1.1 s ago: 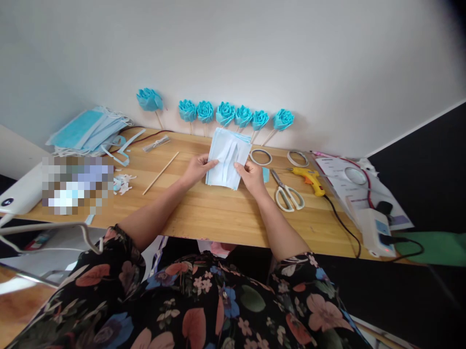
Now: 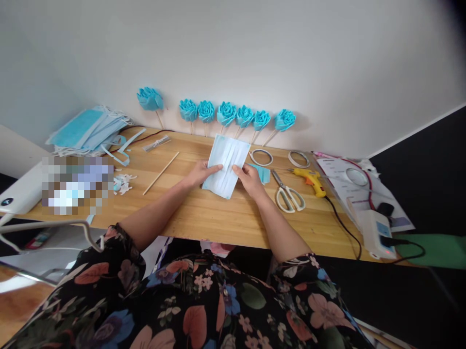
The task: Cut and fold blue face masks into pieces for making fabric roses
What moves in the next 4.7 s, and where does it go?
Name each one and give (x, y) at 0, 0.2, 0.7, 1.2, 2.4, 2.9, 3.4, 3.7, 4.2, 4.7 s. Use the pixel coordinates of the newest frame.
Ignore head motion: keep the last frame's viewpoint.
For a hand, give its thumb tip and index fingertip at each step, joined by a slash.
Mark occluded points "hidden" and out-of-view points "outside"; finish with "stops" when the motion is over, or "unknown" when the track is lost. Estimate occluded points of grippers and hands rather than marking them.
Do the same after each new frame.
stack of pale blue trimmed face masks: (226, 166) (227, 169) (226, 164) (227, 156) (230, 160) (232, 159) (232, 161) (232, 164) (228, 156) (227, 156)
left hand: (225, 166)/(221, 171) (226, 170)/(223, 174) (225, 168)/(223, 166) (222, 164)/(219, 161) (224, 164)/(219, 167) (226, 169)/(221, 171) (227, 162)/(225, 167) (224, 167)/(219, 172) (219, 159)/(215, 164) (212, 152)/(210, 163)
right hand: (232, 166)/(230, 170) (233, 165)/(232, 168) (232, 166)/(230, 167) (228, 170)/(228, 168) (233, 167)/(240, 175) (236, 162)/(239, 171) (237, 162)/(240, 172) (237, 163)/(239, 169) (234, 163)/(237, 169) (235, 163)/(242, 175)

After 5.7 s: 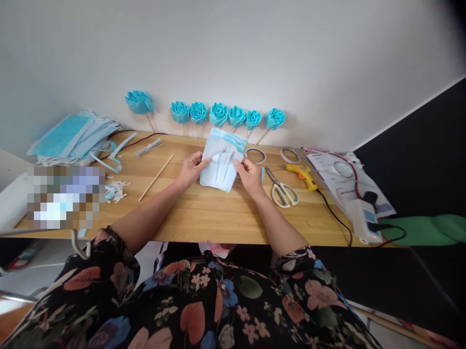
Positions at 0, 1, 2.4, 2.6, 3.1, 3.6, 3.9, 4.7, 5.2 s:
stack of pale blue trimmed face masks: (222, 160) (226, 173) (221, 157) (219, 157) (224, 159) (223, 157) (223, 159) (226, 162) (226, 167)
left hand: (212, 158)/(208, 163) (221, 179)/(223, 175) (218, 165)/(216, 166) (218, 165)/(216, 163) (218, 166)/(217, 162) (218, 163)/(216, 163) (214, 160)/(212, 163) (217, 162)/(209, 170) (216, 162)/(214, 161)
right hand: (234, 161)/(237, 170) (239, 157)/(238, 162) (229, 165)/(233, 172) (227, 167)/(230, 172) (230, 165)/(231, 172) (226, 169)/(229, 172) (227, 167)/(230, 172) (232, 164)/(230, 159) (231, 169)/(227, 167)

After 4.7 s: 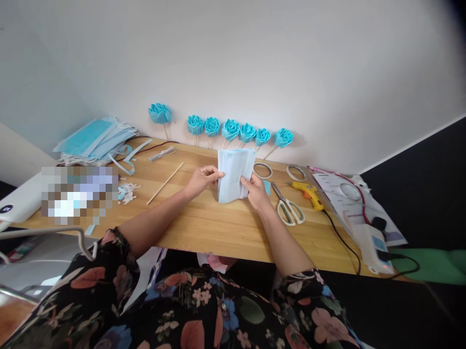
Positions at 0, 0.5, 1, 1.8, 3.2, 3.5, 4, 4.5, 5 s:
left hand: (226, 174)/(217, 180) (226, 174)/(223, 172) (218, 166)/(222, 174) (223, 172)/(219, 179) (224, 172)/(221, 174) (224, 170)/(220, 160) (229, 178)/(225, 178) (222, 172)/(217, 152) (227, 181)/(221, 169)
right hand: (240, 177)/(238, 172) (240, 182)/(235, 179) (240, 178)/(236, 175) (240, 187)/(235, 182) (238, 188)/(232, 186) (238, 186)/(232, 183) (237, 180)/(233, 177) (237, 178)/(236, 171) (232, 180)/(232, 177)

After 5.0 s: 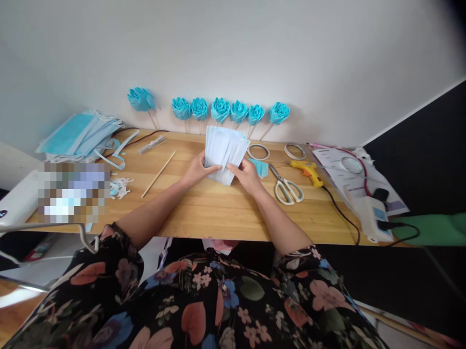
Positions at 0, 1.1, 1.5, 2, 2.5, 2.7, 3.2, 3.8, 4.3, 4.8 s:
left hand: (222, 167)/(215, 154) (222, 167)/(219, 165) (221, 165)/(217, 161) (222, 163)/(217, 158) (220, 163)/(216, 161) (221, 166)/(215, 164) (219, 164)/(215, 165) (220, 163)/(215, 158) (223, 169)/(222, 166) (217, 159)/(212, 162)
right hand: (226, 164)/(227, 161) (227, 164)/(224, 160) (226, 166)/(225, 165) (226, 165)/(224, 164) (225, 166)/(223, 166) (224, 168)/(225, 169) (224, 167)/(225, 169) (224, 167)/(227, 169) (224, 168)/(229, 174) (226, 165)/(233, 171)

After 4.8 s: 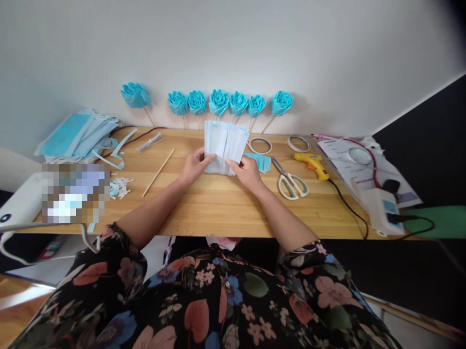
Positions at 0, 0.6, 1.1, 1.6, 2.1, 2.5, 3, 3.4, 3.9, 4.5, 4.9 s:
stack of pale blue trimmed face masks: (224, 147) (221, 144) (224, 142) (222, 149) (222, 152) (222, 152) (218, 151) (220, 151) (221, 150) (233, 140) (223, 147)
left hand: (217, 155)/(213, 158) (214, 151)/(213, 154) (218, 156)/(215, 149) (220, 160)/(216, 159) (225, 166)/(222, 159) (222, 161)/(219, 160) (223, 162)/(218, 159) (222, 161)/(217, 160) (222, 162)/(216, 158) (195, 138)/(214, 144) (217, 155)/(217, 148)

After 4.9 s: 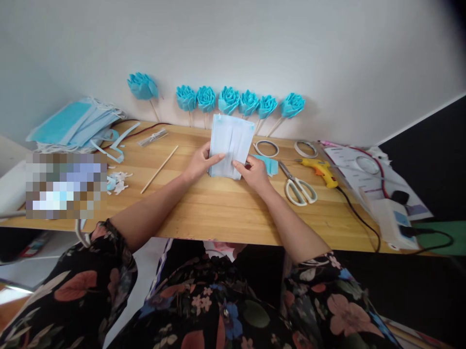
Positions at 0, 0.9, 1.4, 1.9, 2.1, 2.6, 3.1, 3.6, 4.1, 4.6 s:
stack of pale blue trimmed face masks: (230, 146) (230, 148) (231, 146) (233, 149) (232, 149) (230, 150) (224, 147) (221, 139) (228, 143) (227, 145)
left hand: (225, 154)/(223, 147) (230, 156)/(225, 152) (229, 156)/(225, 155) (231, 160)/(225, 155) (232, 162)/(227, 156) (232, 159)/(227, 158) (228, 156)/(225, 153) (226, 152)/(222, 150) stops

